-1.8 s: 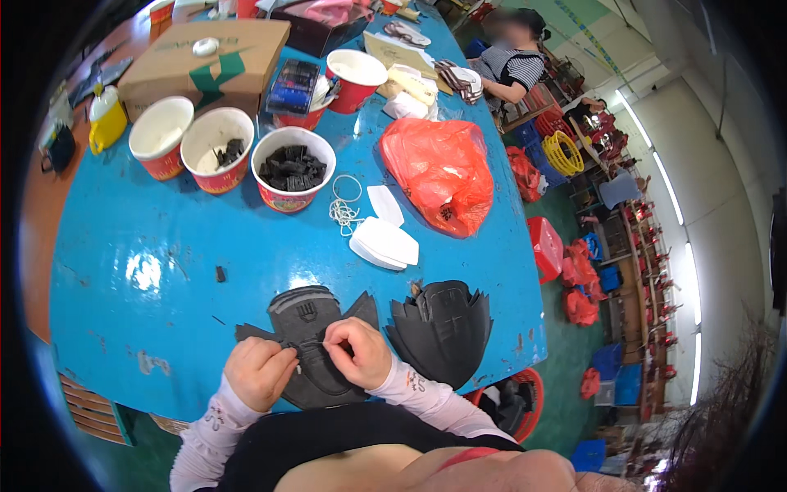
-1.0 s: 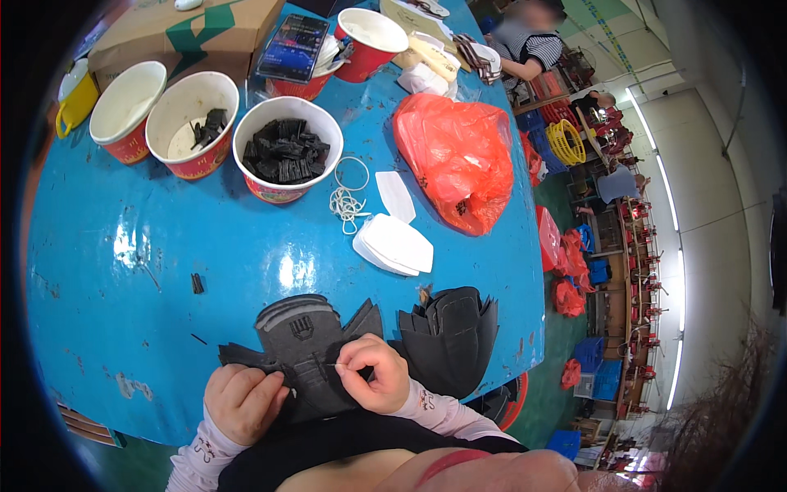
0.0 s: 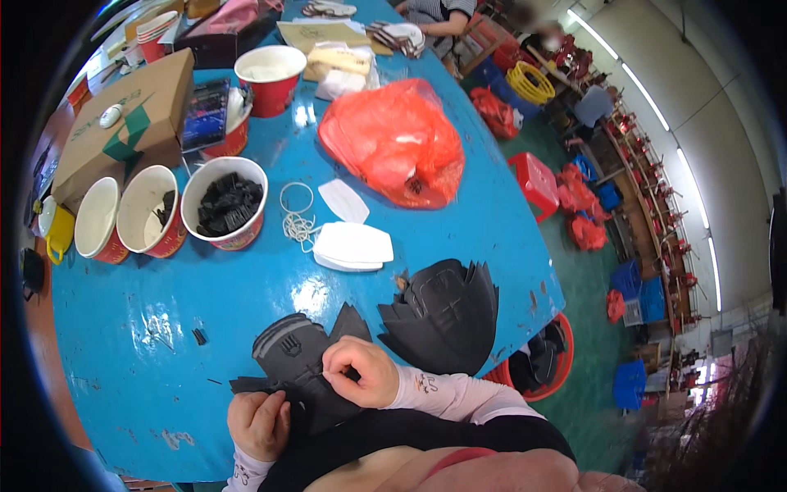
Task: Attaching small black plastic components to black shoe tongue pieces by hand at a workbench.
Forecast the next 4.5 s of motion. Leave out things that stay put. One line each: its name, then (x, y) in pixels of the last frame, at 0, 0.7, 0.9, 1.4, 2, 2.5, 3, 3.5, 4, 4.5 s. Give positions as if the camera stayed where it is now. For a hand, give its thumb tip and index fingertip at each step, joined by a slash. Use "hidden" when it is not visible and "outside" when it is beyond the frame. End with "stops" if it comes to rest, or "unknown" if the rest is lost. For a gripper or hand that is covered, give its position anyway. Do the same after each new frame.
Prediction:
block of small black plastic strips: hidden hidden hidden hidden hidden hidden (269, 437) (315, 428) hidden hidden
left hand: (284, 405)/(279, 396) (284, 394)/(287, 386) (282, 389)/(283, 382) (284, 387)/(287, 371) (286, 388)/(291, 372) (294, 388)/(296, 364) (284, 404)/(275, 383) (315, 414)/(301, 394) (298, 401)/(294, 392) (308, 401)/(305, 390)
right hand: (332, 373)/(335, 369) (325, 361)/(325, 354) (324, 355)/(324, 350) (333, 337)/(339, 330) (322, 348)/(319, 347) (337, 350)/(320, 354) (351, 371)/(338, 366) (324, 413)/(328, 398) (340, 352)/(346, 348) (328, 362)/(323, 366)

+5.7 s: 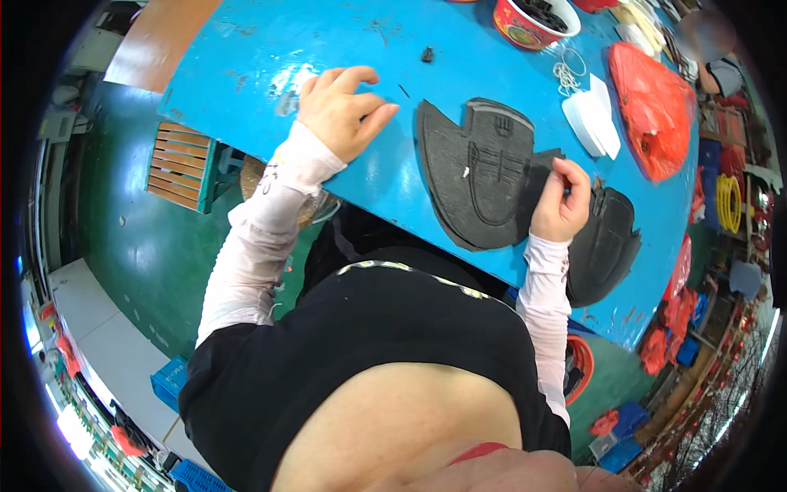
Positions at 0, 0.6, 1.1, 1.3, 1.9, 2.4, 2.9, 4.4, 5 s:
small bunch of black plastic strips: (427, 55) (425, 58) (509, 154) (516, 167) (503, 179) (502, 193) (503, 202) hidden hidden
left hand: (382, 107)/(379, 103) (416, 53)/(425, 46) (500, 160)/(508, 146) (507, 179)/(512, 164) (494, 187)/(500, 173) (491, 202)/(500, 184) (495, 215)/(499, 198) (469, 203)/(485, 194) (482, 194)/(499, 176)
right hand: (557, 173)/(556, 162) (551, 170)/(551, 159) (512, 168)/(532, 153) (517, 183)/(536, 170) (497, 198)/(518, 190) (506, 209)/(522, 204) (504, 217)/(528, 216) (520, 184)/(534, 183) (525, 191)/(526, 185)

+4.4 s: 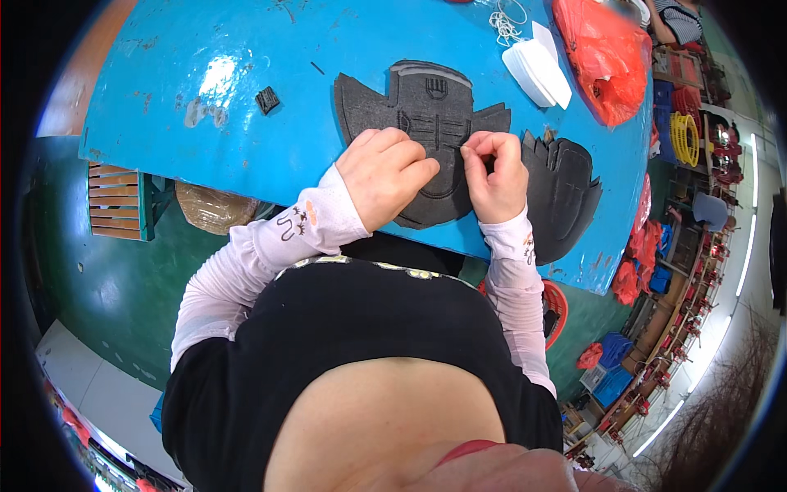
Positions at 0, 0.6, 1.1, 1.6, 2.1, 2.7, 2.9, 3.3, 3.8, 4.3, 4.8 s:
small bunch of black plastic strips: hidden hidden (424, 178) (421, 188) hidden hidden hidden hidden hidden hidden (334, 172)
left hand: (412, 181)/(429, 169) (425, 168)/(442, 145) (420, 193)/(428, 167) (407, 202)/(412, 184) (414, 194)/(422, 180) (383, 187)/(405, 172) (373, 191)/(395, 169) (377, 175)/(398, 156) (399, 166)/(421, 143) (395, 165)/(419, 141) (338, 189)/(337, 158)
right hand: (466, 150)/(482, 148) (473, 157)/(474, 152) (462, 184)/(468, 170) (418, 204)/(429, 190) (425, 193)/(442, 183) (445, 164)/(461, 159) (444, 161)/(454, 158) (445, 147)/(456, 141) (444, 149)/(445, 142) (446, 156)/(434, 141) (412, 217)/(421, 198)

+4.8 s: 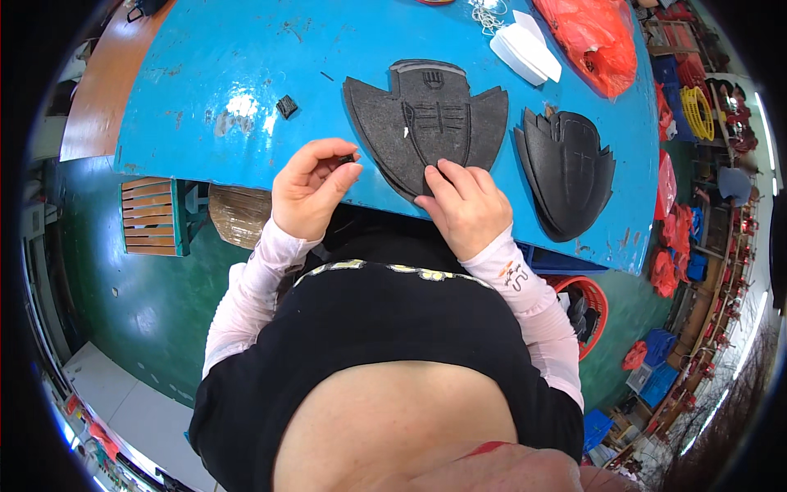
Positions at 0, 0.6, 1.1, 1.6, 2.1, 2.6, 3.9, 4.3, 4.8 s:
black winged shoe tongue piece: (432, 125) (626, 150) (570, 166) stops
small bunch of black plastic strips: (348, 159) (395, 166) (481, 173) (443, 175) hidden hidden hidden hidden hidden
left hand: (353, 174)/(349, 146) (393, 178)/(396, 152) (472, 178)/(481, 157) (435, 188)/(439, 167) (426, 150)/(427, 127) (417, 151)/(428, 120) (419, 137)/(428, 113) (397, 159)/(416, 140) (405, 160)/(420, 137)
right hand: (428, 200)/(433, 179) (656, 221)/(653, 215) (502, 194)/(520, 177) (450, 185)/(464, 172) (433, 144)/(449, 134) (426, 154)/(444, 141) (446, 132)/(466, 126) (462, 143)/(480, 138) (461, 131)/(479, 130)

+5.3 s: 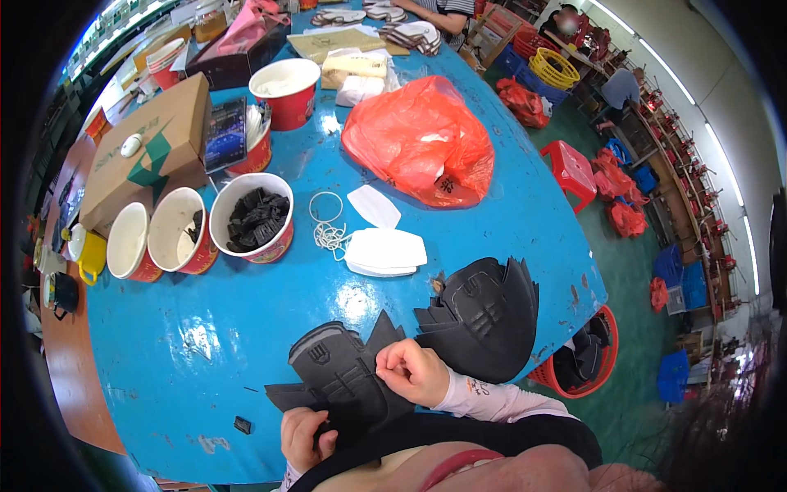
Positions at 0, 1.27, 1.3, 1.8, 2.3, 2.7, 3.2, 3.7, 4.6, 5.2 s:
left hand: (342, 431)/(323, 417) (360, 415)/(362, 393) (366, 413)/(368, 391) (359, 412)/(365, 394) (355, 401)/(357, 377) (357, 398)/(356, 376) (353, 444)/(343, 426) (367, 446)/(357, 440) (376, 445)/(361, 440) (339, 422)/(335, 415)
right hand: (380, 374)/(389, 361) (385, 357)/(392, 351) (388, 353)/(397, 348) (370, 364)/(374, 362) (368, 362)/(368, 363) (386, 359)/(368, 364) (363, 443)/(365, 432) (375, 440)/(377, 429) (378, 430)/(384, 421) (358, 373)/(353, 378)

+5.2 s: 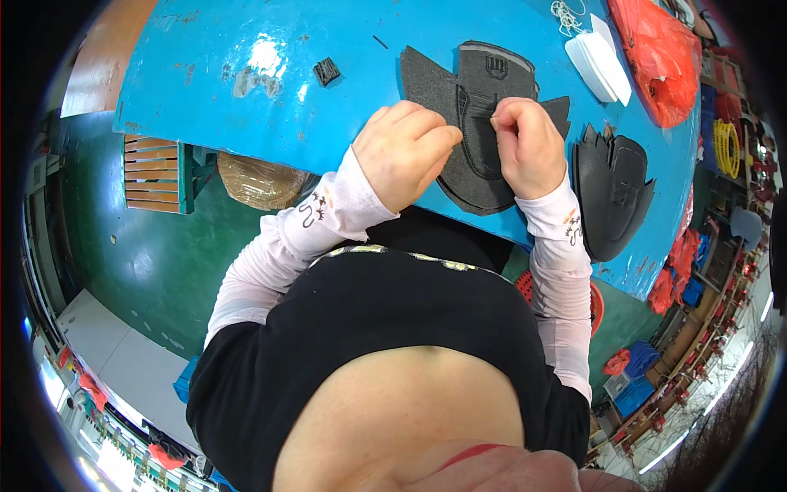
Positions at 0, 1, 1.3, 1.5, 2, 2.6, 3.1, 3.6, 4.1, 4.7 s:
block of small black plastic strips: (326, 71) (326, 71) (326, 71) (326, 71) (419, 83) (497, 147) (477, 170) hidden hidden (492, 143)
left hand: (440, 150)/(453, 137) (455, 139)/(467, 105) (398, 21)/(400, 14) (357, 3)/outside (408, 96)/(408, 75) (483, 170)/(496, 140) (485, 188)/(482, 174) (462, 145)/(481, 132) (479, 135)/(497, 122) (491, 168)/(499, 131)
right hand: (501, 125)/(504, 120) (531, 130)/(527, 121) (567, 119)/(570, 114) (563, 119)/(564, 114) (513, 135)/(530, 120) (506, 161)/(522, 147) (495, 181)/(514, 174) (526, 123)/(532, 120) (520, 127)/(519, 118) (526, 159)/(537, 141)

